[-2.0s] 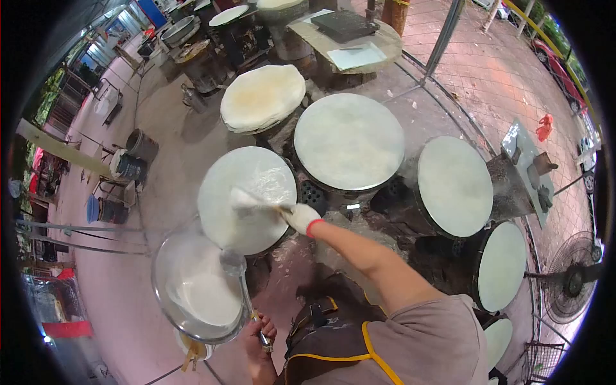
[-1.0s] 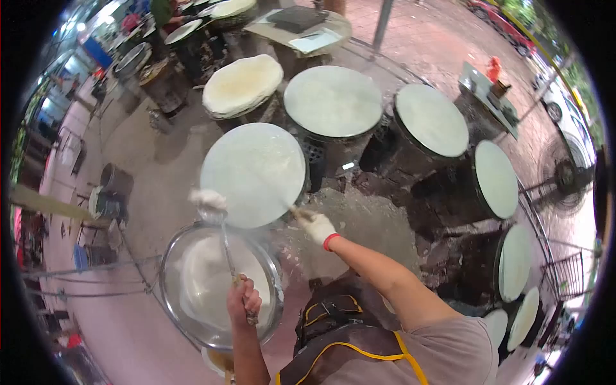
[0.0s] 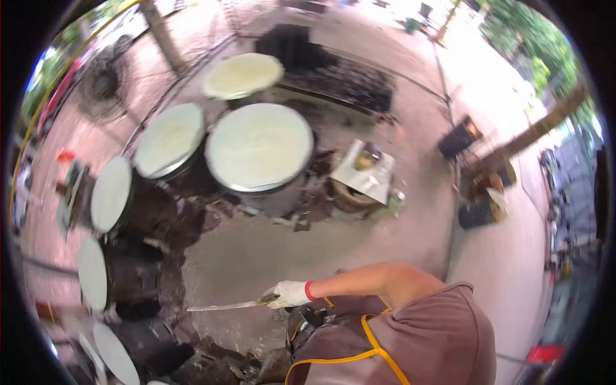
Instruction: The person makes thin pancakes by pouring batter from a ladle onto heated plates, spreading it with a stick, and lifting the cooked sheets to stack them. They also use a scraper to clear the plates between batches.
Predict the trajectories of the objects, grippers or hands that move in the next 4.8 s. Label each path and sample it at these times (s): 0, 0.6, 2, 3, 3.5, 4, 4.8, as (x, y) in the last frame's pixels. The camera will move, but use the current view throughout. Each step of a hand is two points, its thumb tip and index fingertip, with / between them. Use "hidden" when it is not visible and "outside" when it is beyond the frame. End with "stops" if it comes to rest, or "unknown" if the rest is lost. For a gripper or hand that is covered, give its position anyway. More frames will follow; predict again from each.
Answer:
long flat wooden spreading stick: (236, 306) (412, 216) (469, 235) (471, 253) hidden hidden hidden
clear drinking glass: (372, 181) (372, 181) (472, 246) (537, 238) (541, 233) (543, 228) (547, 222)
left hand: (256, 347)/(251, 347) (351, 217)/(348, 210) (541, 206)/(537, 181) unknown
right hand: (272, 308)/(263, 299) (415, 234)/(413, 234) (460, 247)/(459, 245) (463, 259)/(462, 260) (460, 258)/(459, 257) (459, 262)/(459, 262) (458, 258)/(456, 264)

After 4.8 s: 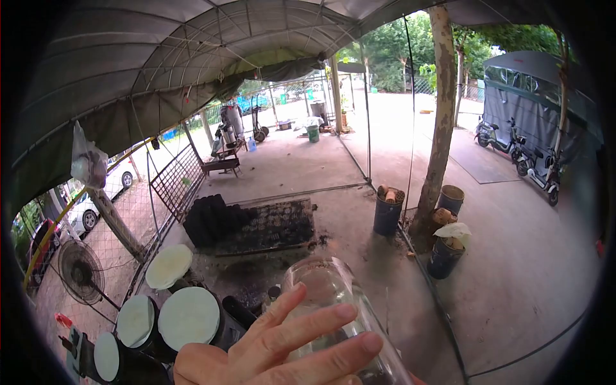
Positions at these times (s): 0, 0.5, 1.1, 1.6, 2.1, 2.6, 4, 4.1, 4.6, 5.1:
long flat wooden spreading stick: hidden hidden hidden hidden hidden (353, 343) (294, 323) (273, 322) (173, 343) (141, 314)
clear drinking glass: (337, 313) hidden hidden (313, 293) (288, 309) (292, 322) (299, 309) stops
right hand: (382, 345)/(382, 351) (381, 345)/(381, 351) (380, 346)/(378, 349) (377, 346)/(377, 351) (359, 352)/(361, 352) (345, 362)/(347, 363) (299, 344)/(301, 342) (283, 345)/(285, 343) (183, 359)/(183, 358) (144, 328)/(147, 328)

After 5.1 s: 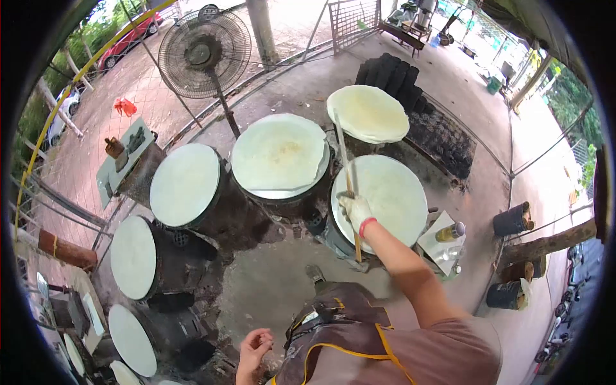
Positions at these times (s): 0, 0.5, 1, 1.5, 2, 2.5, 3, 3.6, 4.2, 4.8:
long flat wooden spreading stick: (346, 173) (313, 125) (413, 171) (435, 221) (438, 196) (428, 94) (366, 59) (346, 127) (221, 251) outside
thin pancake with browned center: (279, 152) (277, 155) (344, 167) (377, 206) (374, 197) (396, 160) (366, 115) stops
thin pale pancake: (383, 200) (383, 200) (383, 200) (376, 210) (370, 220) (391, 177) hidden hidden hidden hidden
left hand: (270, 342)/(268, 331) (235, 294)/(232, 289) (224, 269)/(225, 265) (237, 266)/(239, 262) (242, 278)/(243, 273) (235, 281)/(236, 278) (254, 270)/(254, 268) (257, 283)/(258, 282) (284, 379)/(280, 380) outside
right hand: (340, 198)/(339, 198) (308, 147)/(315, 155) (387, 188)/(384, 188) (416, 239)/(420, 247) (412, 219)/(416, 219) (422, 131)/(424, 129) (397, 66)/(401, 64) (374, 135)/(372, 132) (249, 245)/(240, 236) outside

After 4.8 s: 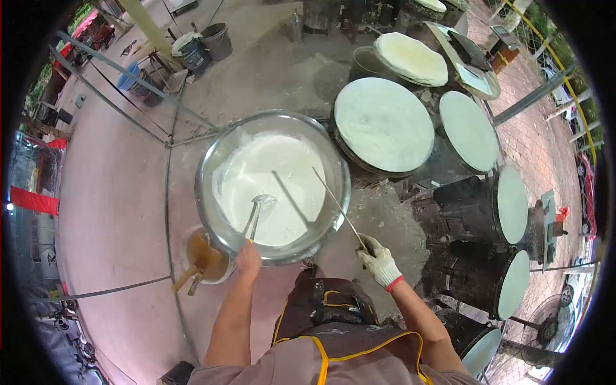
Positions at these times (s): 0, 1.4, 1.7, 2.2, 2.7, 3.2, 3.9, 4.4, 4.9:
metal ladle: (256, 217) (258, 203) (204, 124) (266, 129) (465, 378) outside outside outside outside
long flat wooden spreading stick: (346, 219) (291, 218) (263, 161) (340, 141) (413, 367) outside outside outside outside
left hand: (253, 252)/(248, 246) (268, 227)/(265, 235) (226, 176)/(223, 189) (249, 197)/(245, 200) (423, 359)/(424, 361) outside outside outside outside
right hand: (361, 253)/(361, 239) (295, 220)/(297, 231) (271, 168)/(264, 171) (364, 198)/(350, 184) outside/(408, 380) outside outside outside outside

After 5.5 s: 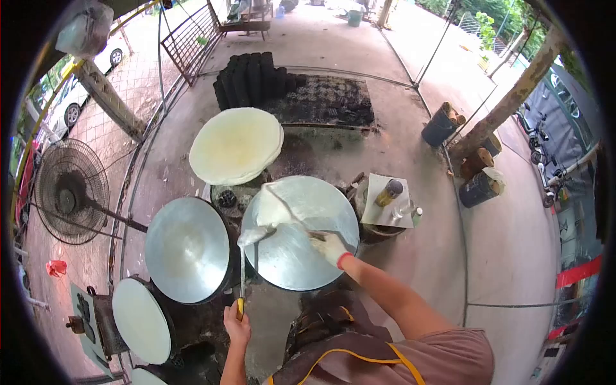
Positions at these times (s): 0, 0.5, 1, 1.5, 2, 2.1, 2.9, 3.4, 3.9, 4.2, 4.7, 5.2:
metal ladle: (243, 265) (230, 272) (247, 297) (296, 309) (304, 307) (303, 306) (210, 368) (230, 381) (258, 379) (305, 362) (339, 339) (320, 336)
long flat wooden spreading stick: (298, 221) (290, 236) (309, 212) (313, 223) (326, 242) (321, 223) (296, 294) (300, 299) (332, 271) (343, 275) (350, 270) (350, 239)
left hand: (244, 314)/(237, 301) (263, 310)/(260, 311) (285, 323)/(281, 323) (324, 348)/(316, 346) (331, 346)/(324, 346) (329, 348)/(322, 346) outside outside outside outside/(334, 380) (369, 366)/(363, 361) (349, 367)/(343, 361)
right hand: (313, 241)/(311, 234) (321, 244)/(315, 244) (317, 217)/(314, 219) (322, 225)/(320, 225) (344, 238)/(339, 239) (347, 237)/(342, 238) (296, 316)/(298, 314) (308, 319)/(310, 315) (339, 296)/(335, 292) (360, 295)/(357, 293) (374, 280)/(372, 276) (361, 254)/(357, 245)

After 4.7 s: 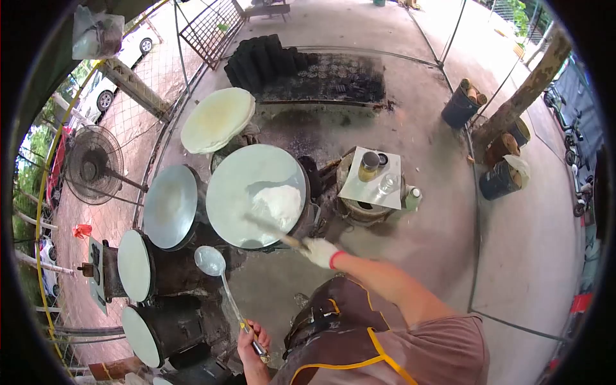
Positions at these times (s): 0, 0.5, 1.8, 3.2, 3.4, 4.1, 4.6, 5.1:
metal ladle: (227, 289) (217, 282) (231, 247) (126, 198) (150, 192) (149, 192) (141, 198) (134, 216)
long flat wooden spreading stick: (279, 234) (285, 204) (281, 210) (211, 201) (180, 191) (183, 203) (159, 193) (163, 196)
left hand: (250, 330)/(249, 324) (235, 323)/(235, 316) (248, 276)/(246, 280) (139, 228)/(140, 228) (157, 215)/(157, 215) (146, 218)/(144, 213) (136, 229)/(134, 216) (125, 244)/(126, 233)
right hand: (302, 250)/(306, 246) (293, 220)/(295, 211) (301, 225)/(299, 224) (222, 226)/(223, 218) (183, 215)/(187, 207) (181, 217)/(188, 213) (163, 207)/(167, 204) (167, 211)/(171, 207)

